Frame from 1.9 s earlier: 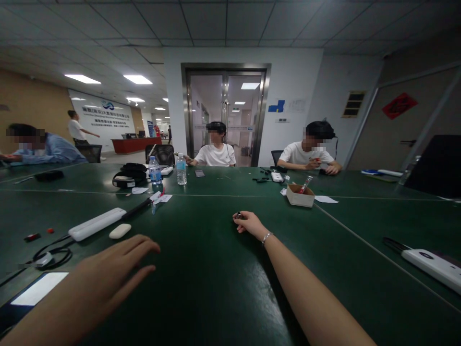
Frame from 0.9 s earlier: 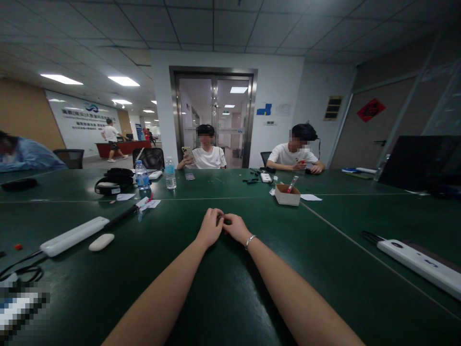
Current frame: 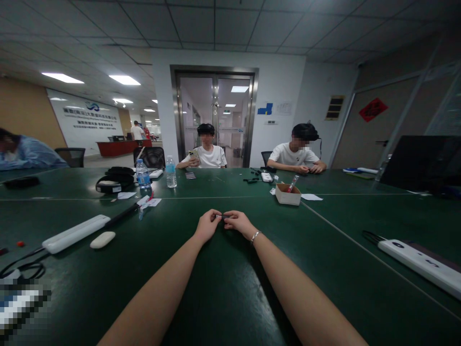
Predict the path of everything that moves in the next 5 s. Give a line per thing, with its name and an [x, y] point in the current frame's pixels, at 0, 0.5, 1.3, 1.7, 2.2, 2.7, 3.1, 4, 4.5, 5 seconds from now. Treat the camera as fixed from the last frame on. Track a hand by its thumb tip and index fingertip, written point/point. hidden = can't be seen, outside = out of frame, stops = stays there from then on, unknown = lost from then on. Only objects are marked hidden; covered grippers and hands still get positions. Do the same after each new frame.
left hand: [220, 217]/[221, 215] [219, 218]/[220, 215] [219, 215]/[219, 216] [219, 213]/[218, 219] [218, 215]/[217, 217] [217, 216]/[218, 216] [219, 218]/[218, 215] [217, 214]/[220, 217] [216, 216]/[217, 222] [215, 215]/[216, 225]

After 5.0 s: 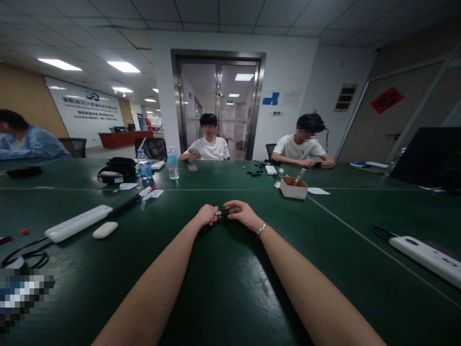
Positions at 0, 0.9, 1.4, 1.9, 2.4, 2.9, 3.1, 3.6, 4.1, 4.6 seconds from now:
left hand: [218, 207]/[219, 217] [221, 208]/[223, 210] stops

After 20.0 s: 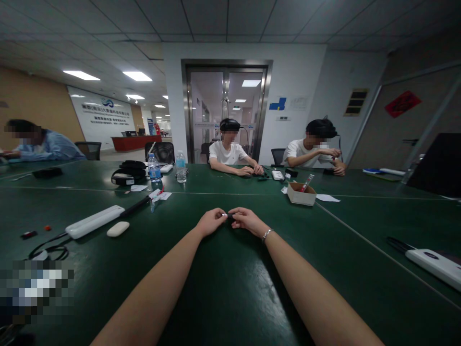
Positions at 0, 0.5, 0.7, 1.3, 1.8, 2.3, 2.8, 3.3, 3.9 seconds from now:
right hand: [232, 216]/[230, 213] [231, 217]/[231, 211] [232, 212]/[231, 210] [232, 214]/[231, 212] [232, 214]/[231, 213] [232, 215]/[230, 212] [233, 216]/[231, 212] [232, 217]/[231, 212] [225, 227]/[224, 211]

